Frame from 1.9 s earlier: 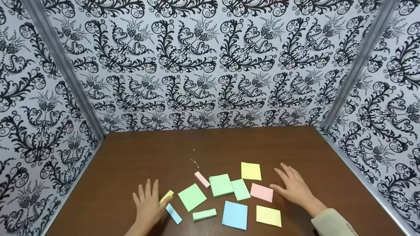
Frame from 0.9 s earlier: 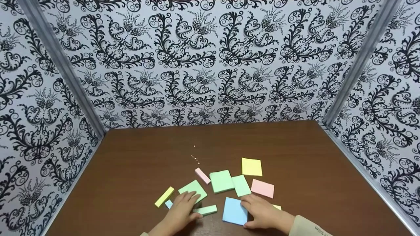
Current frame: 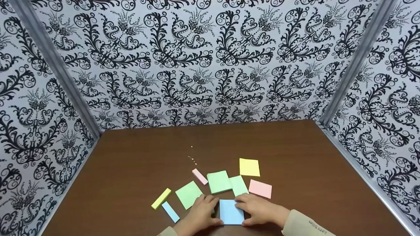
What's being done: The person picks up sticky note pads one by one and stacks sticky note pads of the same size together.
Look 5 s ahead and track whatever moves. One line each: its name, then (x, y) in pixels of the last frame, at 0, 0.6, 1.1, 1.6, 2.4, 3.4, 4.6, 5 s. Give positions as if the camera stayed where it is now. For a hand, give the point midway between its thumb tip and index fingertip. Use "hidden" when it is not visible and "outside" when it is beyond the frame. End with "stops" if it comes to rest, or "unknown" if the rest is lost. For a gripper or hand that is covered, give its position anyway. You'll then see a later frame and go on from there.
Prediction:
green square sticky note pad: (219, 182) (219, 182) (219, 182) (219, 182) (219, 182) (224, 178) (232, 209) (232, 210)
right hand: (239, 217) (239, 217) (239, 217) (237, 181) (225, 184) (230, 183) (239, 213) (239, 213)

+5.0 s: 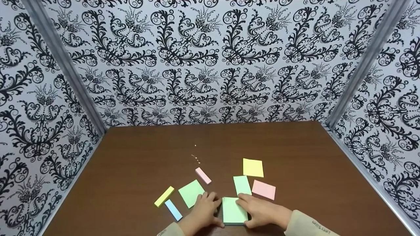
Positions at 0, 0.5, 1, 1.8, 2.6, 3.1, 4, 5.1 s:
yellow square sticky note pad: (253, 168) (253, 168) (253, 168) (253, 168) (253, 168) (253, 168) (254, 169) (236, 207)
right hand: (242, 214) (243, 215) (242, 215) (242, 216) (257, 176) (260, 169) (259, 171) (241, 210)

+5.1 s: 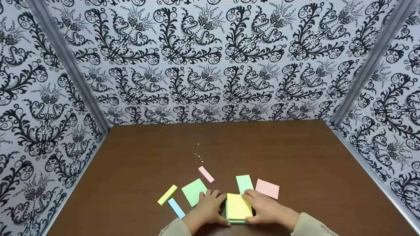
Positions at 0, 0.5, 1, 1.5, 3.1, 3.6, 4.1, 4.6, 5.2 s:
left hand: (231, 212) (230, 212) (230, 212) (229, 212) (231, 212) (231, 213) (231, 213) (231, 213) (226, 201)

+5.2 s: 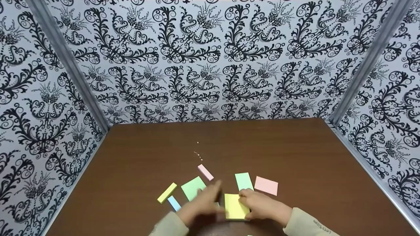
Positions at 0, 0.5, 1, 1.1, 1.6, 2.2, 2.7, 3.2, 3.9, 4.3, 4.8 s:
green square sticky note pad: (194, 189) (194, 189) (196, 191) (197, 191) (198, 186) (228, 200) (235, 205) (237, 206) stops
left hand: (225, 198) (194, 196) (194, 197) (194, 197) (196, 194) (224, 204) (231, 209) stops
right hand: (245, 214) (245, 214) (245, 214) (245, 214) (245, 214) (243, 207) stops

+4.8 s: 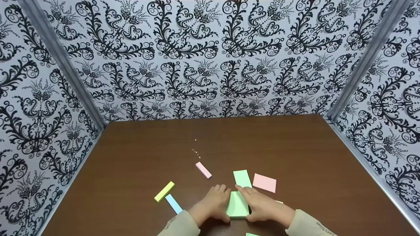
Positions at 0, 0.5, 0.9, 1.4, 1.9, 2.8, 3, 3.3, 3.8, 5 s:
yellow rectangular sticky note pad: hidden hidden hidden hidden hidden (271, 207) (271, 207) (269, 207) (260, 203) (261, 202)
left hand: (231, 207) (230, 210) (230, 207) (229, 207) (229, 208) (209, 198) (206, 199) (206, 200) (206, 202) (205, 204)
right hand: (243, 202) (245, 205) (245, 208) (245, 208) (245, 208) (268, 203) (272, 209) (272, 209) (265, 206) (267, 206)

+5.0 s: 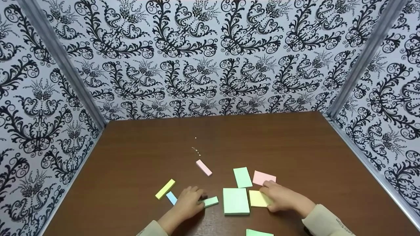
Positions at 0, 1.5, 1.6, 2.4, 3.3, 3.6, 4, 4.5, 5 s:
yellow rectangular sticky note pad: (261, 199) (226, 175) (224, 176) stops
left hand: (206, 201) (210, 182) (211, 181) (216, 182) stops
right hand: (267, 202) (232, 178) (231, 179) (229, 182) (228, 182) (229, 176) (245, 177) (246, 179) (245, 173)

